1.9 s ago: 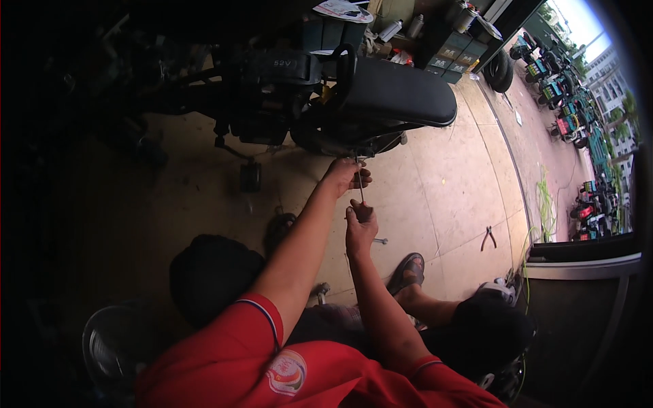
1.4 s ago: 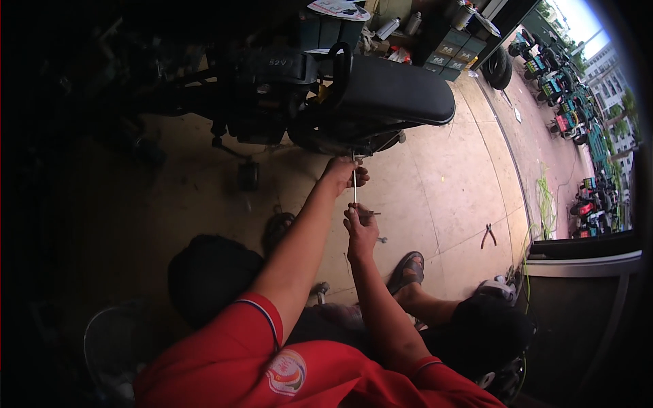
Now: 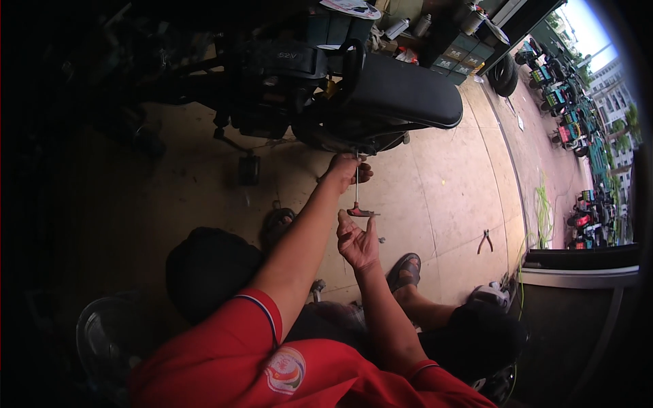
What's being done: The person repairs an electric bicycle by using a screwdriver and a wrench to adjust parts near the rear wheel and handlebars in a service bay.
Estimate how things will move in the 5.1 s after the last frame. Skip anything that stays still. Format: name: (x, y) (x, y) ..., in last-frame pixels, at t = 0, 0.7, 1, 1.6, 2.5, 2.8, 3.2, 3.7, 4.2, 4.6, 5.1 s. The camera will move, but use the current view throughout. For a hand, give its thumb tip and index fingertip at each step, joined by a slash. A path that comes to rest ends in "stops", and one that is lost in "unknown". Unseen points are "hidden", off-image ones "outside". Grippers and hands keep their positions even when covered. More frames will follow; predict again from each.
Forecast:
right hand: (371, 215)/(344, 211) (361, 215)/(343, 212) (360, 211)/(356, 205) (374, 210)/(343, 205) (354, 218)/(350, 212) (373, 211)/(343, 204) (356, 219)/(354, 210) (350, 216)/(349, 203) (358, 203)/(344, 201) (349, 191)/(345, 197) (347, 190)/(347, 196)

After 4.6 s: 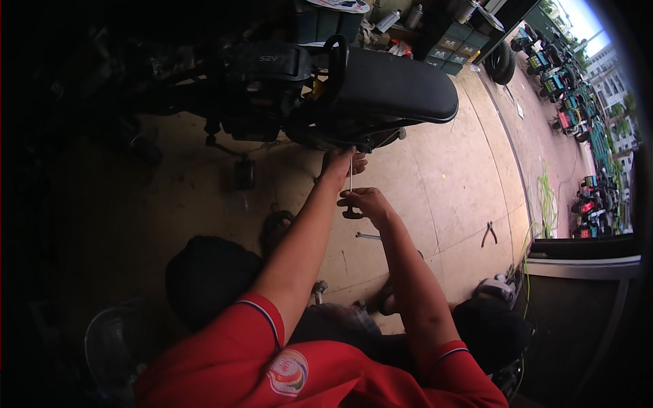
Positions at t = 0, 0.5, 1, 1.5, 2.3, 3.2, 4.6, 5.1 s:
red T-handle hex key: (351, 185) (346, 184) (352, 187) (366, 191) (358, 190) (350, 188) (343, 176) (341, 182)
left hand: (353, 147)/(359, 150) (354, 147)/(358, 151) (353, 147)/(357, 152) (352, 150)/(356, 153) (358, 163)/(360, 162) (358, 170)/(353, 178) (327, 185)/(324, 197) (333, 209)/(337, 208)
right hand: (345, 191)/(341, 198) (343, 190)/(344, 197) (351, 195)/(349, 201) (365, 198)/(360, 201) (365, 198)/(360, 198) (355, 197)/(349, 199) (342, 183)/(333, 199) (345, 185)/(342, 190)

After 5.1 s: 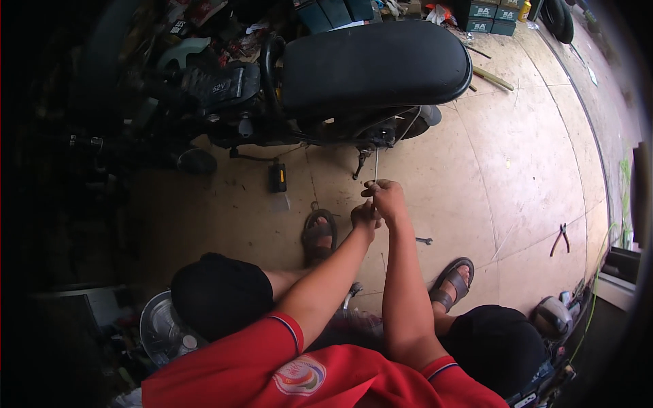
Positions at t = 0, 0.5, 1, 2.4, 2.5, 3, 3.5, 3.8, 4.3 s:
left hand: (374, 205)/(379, 203) (368, 202)/(383, 209) (380, 214)/(379, 215) (368, 216)/(370, 218) (369, 213)/(367, 214) (351, 207)/(373, 210) (377, 213)/(364, 212) (356, 206)/(377, 211) (381, 213)/(368, 212)
right hand: (372, 182)/(372, 187) (369, 172)/(367, 180) (368, 170)/(364, 177) (362, 175)/(359, 182) (362, 173)/(359, 180) (361, 174)/(359, 182) (367, 171)/(362, 178) stops

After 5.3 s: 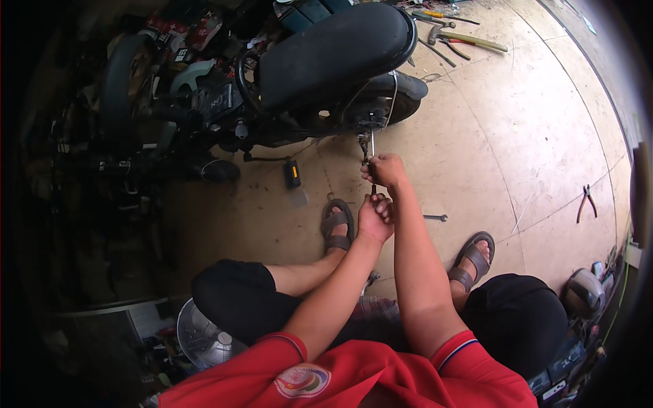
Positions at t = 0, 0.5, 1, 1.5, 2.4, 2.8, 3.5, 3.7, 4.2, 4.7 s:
red T-handle hex key: (372, 163) (382, 161) (384, 163) (381, 163) (383, 164) (384, 163) (384, 163) (384, 164) (381, 162) (389, 160)
left hand: (377, 190)/(393, 193) (383, 193)/(381, 195) (382, 201)/(380, 204) (375, 193)/(391, 197) (376, 198)/(362, 194) (375, 190)/(391, 199) (374, 191)/(395, 193) (379, 203)/(386, 207) (388, 196)/(394, 209) (378, 191)/(396, 197)

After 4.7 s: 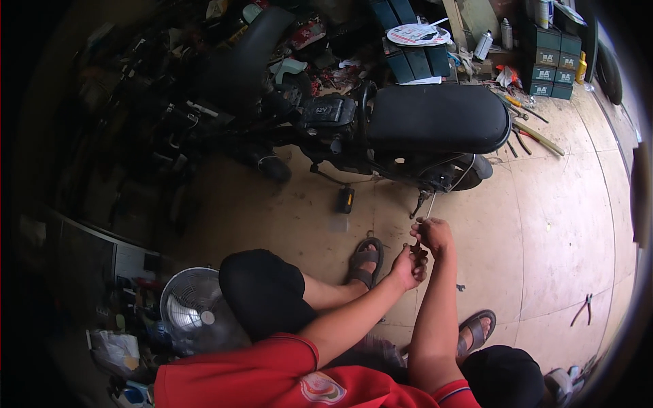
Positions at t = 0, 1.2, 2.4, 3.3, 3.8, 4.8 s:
left hand: (407, 243)/(422, 254) (405, 247)/(421, 255) (386, 230)/(388, 233) (412, 245)/(431, 257) (408, 239)/(410, 252) (381, 206)/(381, 208)
right hand: (425, 220)/(417, 220) (423, 215)/(418, 217) (421, 216)/(417, 220) (418, 213)/(416, 217) (418, 212)/(415, 215) (415, 209)/(416, 218)

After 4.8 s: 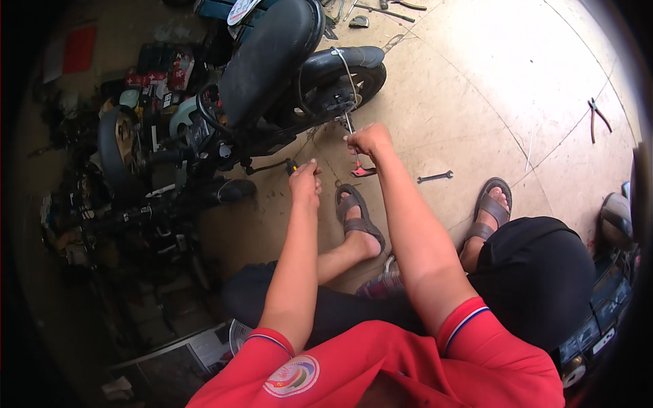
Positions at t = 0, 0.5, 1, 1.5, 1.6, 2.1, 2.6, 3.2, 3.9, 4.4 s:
red T-handle hex key: (354, 143) (352, 131) (376, 151) (413, 179) (413, 179) (413, 179) (413, 179) (413, 179) (413, 179) hidden
black brake caliper: (342, 102) (342, 102) (342, 102) (342, 102) (342, 102) (349, 93) hidden hidden hidden (330, 169)
left hand: (314, 161)/(316, 162) (342, 113)/(342, 116) (343, 121)/(344, 123) (338, 139)/(336, 135) (321, 144)/(319, 139) (200, 212)/(205, 196) (177, 196)/(180, 180) (191, 192)/(197, 181) (201, 191)/(204, 178) (210, 185)/(212, 177)
right hand: (346, 139)/(352, 146) (353, 142)/(364, 143) (382, 161)/(393, 158) (400, 139)/(406, 132) (376, 121)/(380, 115) (359, 118)/(344, 95) (330, 110)/(324, 85) (340, 108)/(337, 90) (343, 160)/(355, 150) (321, 175)/(328, 177)

